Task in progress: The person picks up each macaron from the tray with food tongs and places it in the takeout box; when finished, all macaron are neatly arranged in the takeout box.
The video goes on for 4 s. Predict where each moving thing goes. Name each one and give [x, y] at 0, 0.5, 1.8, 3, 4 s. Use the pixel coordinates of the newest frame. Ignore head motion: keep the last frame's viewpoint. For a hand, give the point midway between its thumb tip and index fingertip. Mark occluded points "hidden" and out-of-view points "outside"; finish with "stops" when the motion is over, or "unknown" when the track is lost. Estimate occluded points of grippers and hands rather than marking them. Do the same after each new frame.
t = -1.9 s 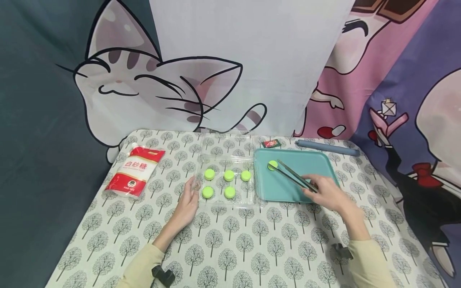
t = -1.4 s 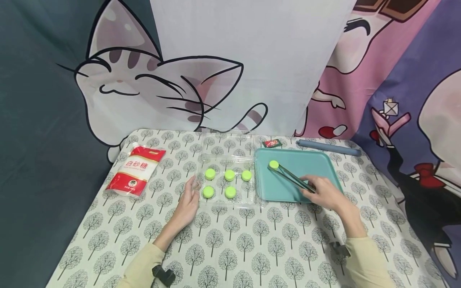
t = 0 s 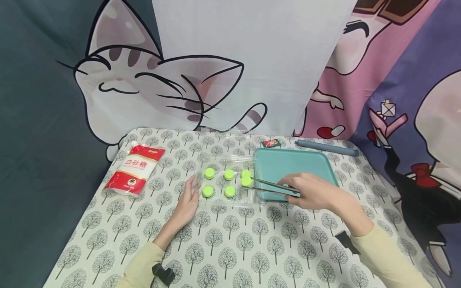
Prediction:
green macaron: [246, 182] [246, 190] stops
metal food tongs: [275, 187] [269, 189] [296, 175] [355, 184] [354, 192]
right hand: [282, 193] [277, 197] [307, 184] [361, 187] [354, 170]

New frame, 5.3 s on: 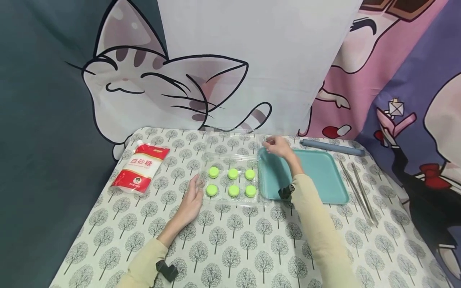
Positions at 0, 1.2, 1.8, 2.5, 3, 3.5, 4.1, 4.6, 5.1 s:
left hand: [199, 181] [199, 180] [186, 158] [193, 187] [197, 197] stops
right hand: [265, 141] [273, 123] [274, 168] [270, 201] [269, 201] [267, 207] stops

